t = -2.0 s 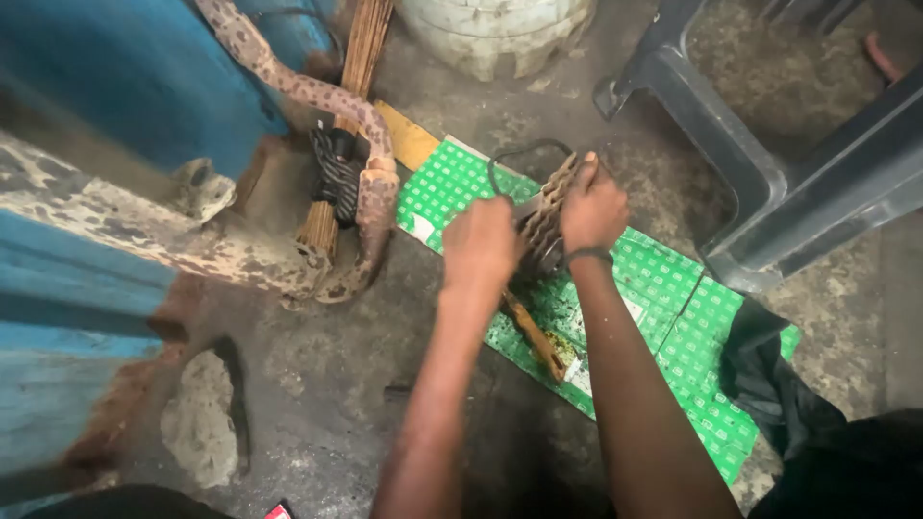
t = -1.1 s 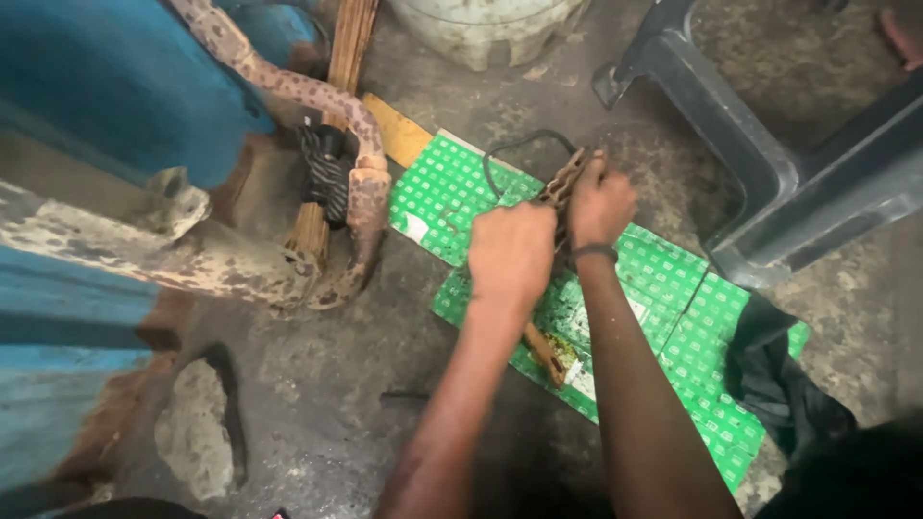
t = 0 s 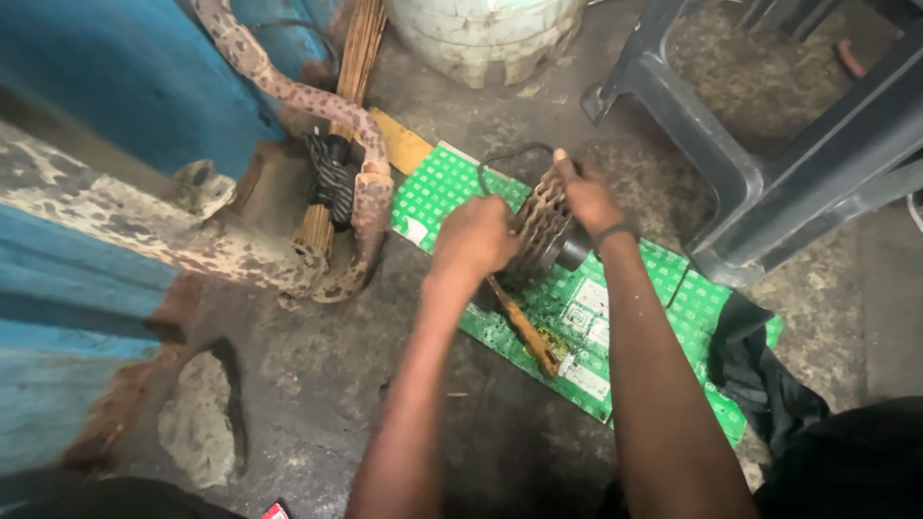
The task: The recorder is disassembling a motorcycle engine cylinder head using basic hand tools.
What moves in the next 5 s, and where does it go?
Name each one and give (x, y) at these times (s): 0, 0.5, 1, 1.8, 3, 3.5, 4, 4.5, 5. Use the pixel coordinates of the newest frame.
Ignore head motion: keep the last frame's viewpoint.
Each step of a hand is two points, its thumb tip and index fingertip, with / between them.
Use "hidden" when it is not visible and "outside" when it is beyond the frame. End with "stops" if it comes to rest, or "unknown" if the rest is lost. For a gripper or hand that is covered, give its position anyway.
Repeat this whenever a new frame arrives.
left hand: (518, 237)/(511, 221) (510, 235)/(499, 229) (513, 234)/(508, 233) (526, 254)/(517, 247) (515, 229)/(508, 222) (509, 235)/(501, 228) (516, 232)/(504, 225) (507, 229)/(499, 221) (524, 220)/(524, 221)
right hand: (559, 153)/(566, 160) (560, 147)/(553, 161) (555, 163)/(554, 177) (548, 166)/(551, 179) (541, 165)/(542, 175) (541, 162)/(540, 172) (539, 166)/(543, 170) (537, 164)/(551, 162) (539, 167)/(538, 170)

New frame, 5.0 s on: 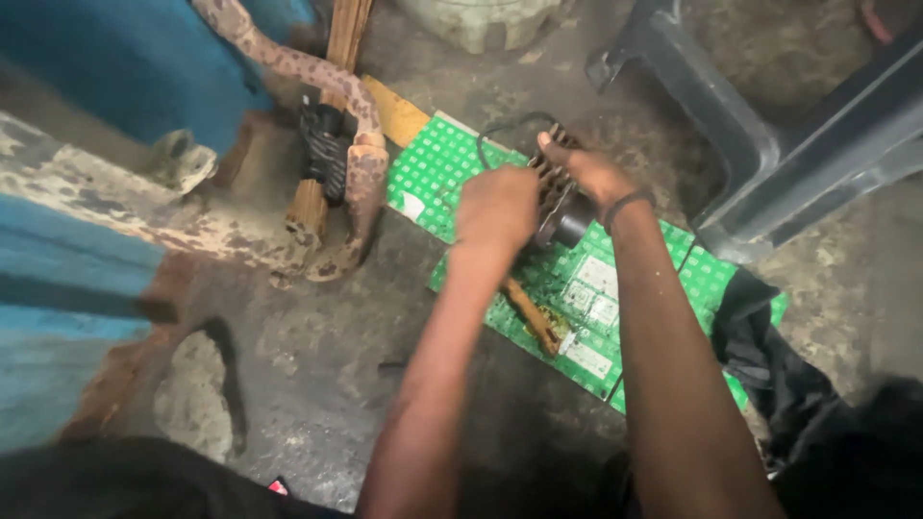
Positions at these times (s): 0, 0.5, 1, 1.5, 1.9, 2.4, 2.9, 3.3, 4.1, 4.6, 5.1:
flat metal scraper blade: (530, 181) (539, 171) (503, 159) hidden hidden hidden hidden hidden hidden hidden (519, 172)
left hand: (522, 195)/(522, 197) (513, 188)/(504, 172) (477, 185)/(482, 161) (517, 205)/(521, 190) (510, 199)/(513, 189) (515, 201)/(517, 186) (545, 158)/(539, 152) (527, 170)/(528, 173) (506, 190)/(501, 179) (521, 193)/(509, 179) (499, 182)/(507, 183)
right hand: (540, 137)/(537, 141) (545, 132)/(542, 149) (544, 134)/(541, 140) (544, 136)/(541, 150) (548, 131)/(545, 151) (565, 125)/(547, 143) (569, 131)/(549, 153) (572, 126)/(550, 140) (560, 133)/(544, 152) stops

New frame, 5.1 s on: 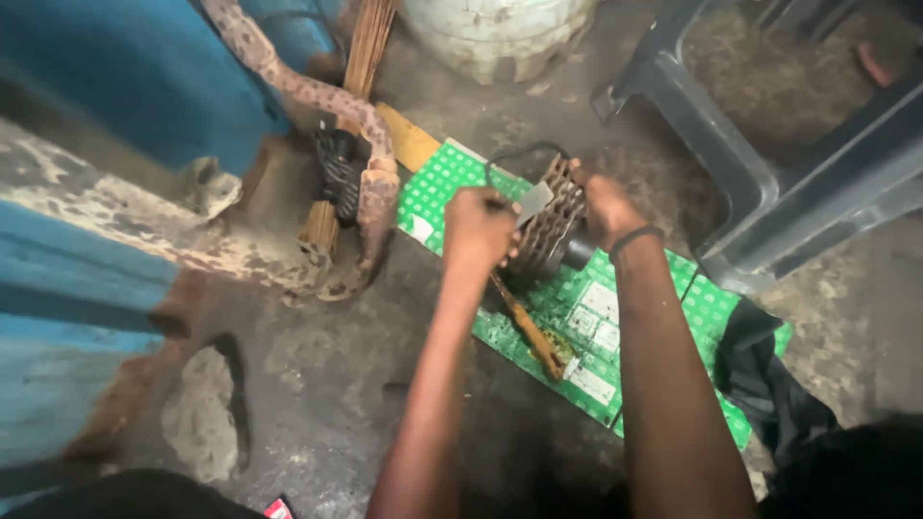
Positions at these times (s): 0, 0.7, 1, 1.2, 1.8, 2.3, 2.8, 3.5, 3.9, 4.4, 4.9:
finned engine cylinder block: (552, 223) (565, 206) (566, 207) (563, 217) (566, 206) (569, 208) (564, 203) (562, 198) (568, 209) (558, 209) (553, 220)
flat metal scraper blade: (531, 203) (540, 203) (537, 202) (535, 201) (529, 198) hidden hidden hidden (577, 189) hidden hidden
left hand: (512, 213)/(519, 214) (542, 231)/(540, 227) (543, 222)/(540, 225) (537, 218)/(527, 216) (534, 222)/(532, 223) (547, 210)/(539, 209) (532, 221)/(527, 218) (549, 209)/(549, 217) (562, 201)/(567, 207) (524, 211)/(528, 212) (533, 210)/(525, 206)
right hand: (572, 163)/(555, 178) (572, 160)/(554, 172) (573, 157)/(554, 175) (574, 159)/(558, 173) (577, 155)/(555, 169) (578, 154)/(558, 166) (597, 142)/(554, 160) (582, 147)/(552, 166) (609, 142)/(552, 161) (564, 161)/(548, 168) (572, 163)/(553, 170)

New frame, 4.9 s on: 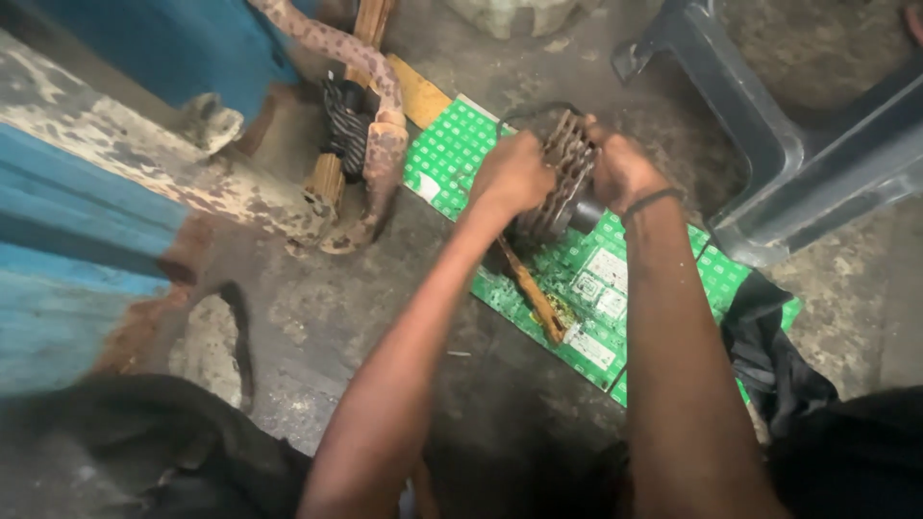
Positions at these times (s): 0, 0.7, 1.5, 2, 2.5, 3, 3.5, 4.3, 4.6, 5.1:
finned engine cylinder block: (562, 180) (564, 169) (543, 131) (548, 72) (547, 80) (556, 88) (552, 85) (557, 71) (562, 73) (572, 77)
flat metal scraper blade: hidden hidden (420, 294) (383, 148) stops
left hand: (541, 167)/(534, 163) (451, 182)/(427, 188) (408, 228)/(398, 231) outside (513, 25)/outside (531, 85)/(545, 19) (521, 33)/outside (526, 24)/outside (544, 18)/outside outside/(534, 13)
right hand: (587, 117)/(566, 124) (566, 114)/(569, 111) (578, 53)/(544, 71) (595, 59)/(564, 57) (596, 52)/(564, 57) (594, 56)/(561, 62) (598, 61)/(563, 68) (602, 53)/(568, 58) (600, 63)/(567, 61) (618, 54)/(585, 56)

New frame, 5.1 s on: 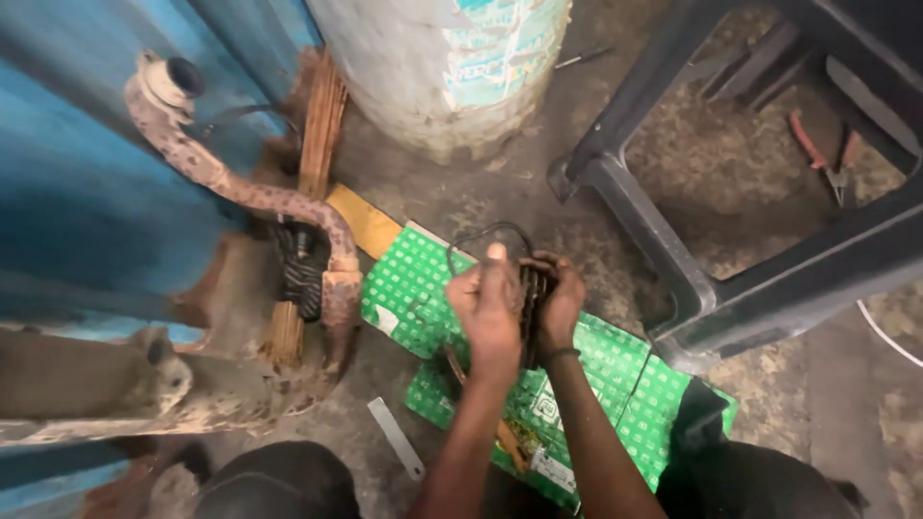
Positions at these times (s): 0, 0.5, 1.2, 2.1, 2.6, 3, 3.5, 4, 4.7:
left hand: (493, 252)/(501, 300) (494, 243)/(492, 292) (516, 247)/(507, 288) (507, 250)/(504, 281) (487, 222)/(483, 270) (522, 243)/(529, 270) (494, 229)/(499, 270) (528, 265)/(525, 280) (421, 269)/(406, 276)
right hand: (566, 261)/(539, 256) (574, 257)/(548, 251) (570, 257)/(545, 251) (566, 249)/(546, 242) (580, 241)/(553, 238) (571, 246)/(546, 241) (576, 248)/(553, 242) (578, 250)/(553, 243) (577, 257)/(556, 253)

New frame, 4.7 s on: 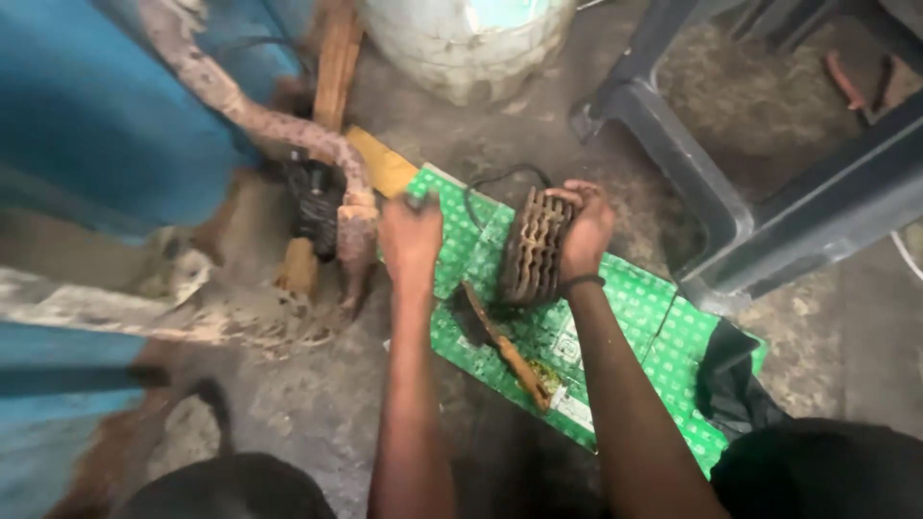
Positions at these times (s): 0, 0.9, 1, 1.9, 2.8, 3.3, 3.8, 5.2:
wooden-handled wire brush: (502, 346) (456, 327) (444, 335) (473, 449) (469, 358) (434, 309) (428, 302) (547, 303)
green flattened cardboard: (558, 321) (558, 321) (558, 321) (558, 321) (558, 321) (558, 321) (558, 321) (624, 245)
dark grey plastic stool: (786, 144) (786, 144) (786, 144) (786, 144) outside outside outside outside
black cloth rag: (733, 383) (733, 383) (733, 383) (760, 435) (753, 442) stops
left hand: (433, 195)/(419, 203) (482, 356)/(448, 347) (442, 356)/(425, 353) (477, 447)/(434, 360) (474, 330)/(444, 326) (459, 304)/(387, 321) (435, 311)/(385, 339) (554, 317)/(519, 307)
right hand: (592, 187)/(571, 184) (612, 268)/(615, 254) (637, 281)/(645, 272) (682, 342)/(747, 377) (791, 232)/outside unknown

